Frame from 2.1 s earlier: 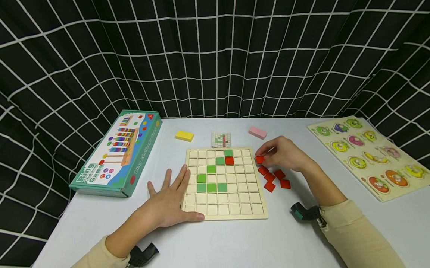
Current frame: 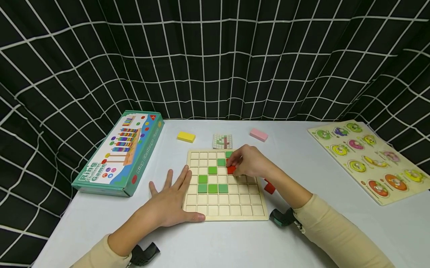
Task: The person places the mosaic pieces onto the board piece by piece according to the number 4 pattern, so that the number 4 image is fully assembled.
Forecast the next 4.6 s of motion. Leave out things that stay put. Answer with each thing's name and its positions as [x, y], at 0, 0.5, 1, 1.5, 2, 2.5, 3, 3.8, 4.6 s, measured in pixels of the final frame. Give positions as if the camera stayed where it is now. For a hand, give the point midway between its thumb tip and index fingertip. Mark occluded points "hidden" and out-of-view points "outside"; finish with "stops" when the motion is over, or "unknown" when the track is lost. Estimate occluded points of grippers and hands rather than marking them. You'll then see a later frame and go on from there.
red square mosaic tile: [264, 173] [264, 173] [264, 173] [264, 173] [264, 172] [265, 170] [265, 169] [263, 163] [249, 168]
right hand: [236, 173] [240, 167] [254, 166] [267, 168] [269, 171] [270, 170] [269, 169] [268, 164] [253, 169]

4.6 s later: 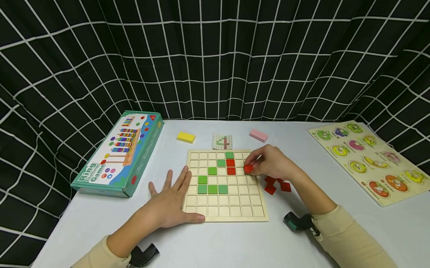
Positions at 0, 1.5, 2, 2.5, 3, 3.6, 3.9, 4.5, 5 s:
red square mosaic tile: [249, 169] [232, 179] stops
right hand: [253, 170] [239, 180] [238, 180] [242, 174] [258, 172] [274, 178] [275, 180] [273, 179] [271, 178]

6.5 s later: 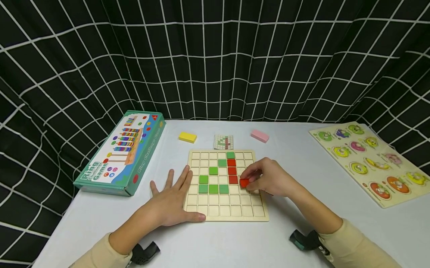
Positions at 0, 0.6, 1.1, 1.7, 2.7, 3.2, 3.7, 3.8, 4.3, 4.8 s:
red square mosaic tile: [245, 183] [236, 187] [235, 189] stops
right hand: [250, 184] [243, 189] [239, 191] [239, 191] [257, 178] [278, 173] [286, 177] stops

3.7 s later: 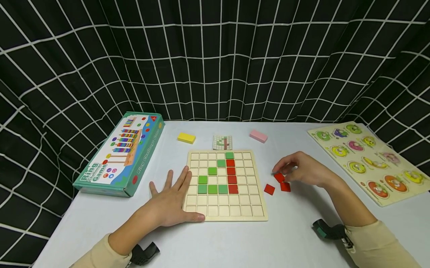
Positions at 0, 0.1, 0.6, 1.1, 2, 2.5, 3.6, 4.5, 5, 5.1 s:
red square mosaic tile: [280, 177] [280, 177] [278, 176] [278, 175] [274, 171] [264, 174] [240, 188] [235, 198] stops
right hand: [284, 177] [284, 177] [282, 177] [282, 176] [277, 173] [267, 175] [245, 189] [240, 200] stops

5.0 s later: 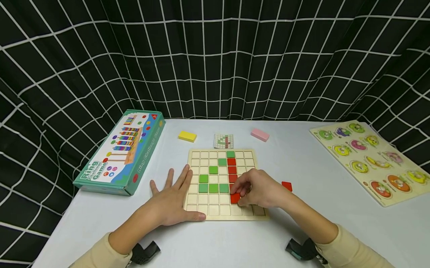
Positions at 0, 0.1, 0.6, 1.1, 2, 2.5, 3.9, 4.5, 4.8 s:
right hand: [241, 201] [241, 201] [240, 201] [242, 195] [271, 182] [275, 190] stops

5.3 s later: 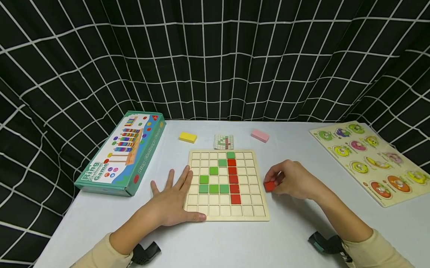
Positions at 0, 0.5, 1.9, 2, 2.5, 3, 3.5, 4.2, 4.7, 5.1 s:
red square mosaic tile: [269, 186] [264, 185] [238, 207] [237, 208] stops
right hand: [274, 189] [269, 187] [247, 208] [246, 209] [245, 211] [244, 211] [249, 204] [274, 183] [288, 181] [292, 184]

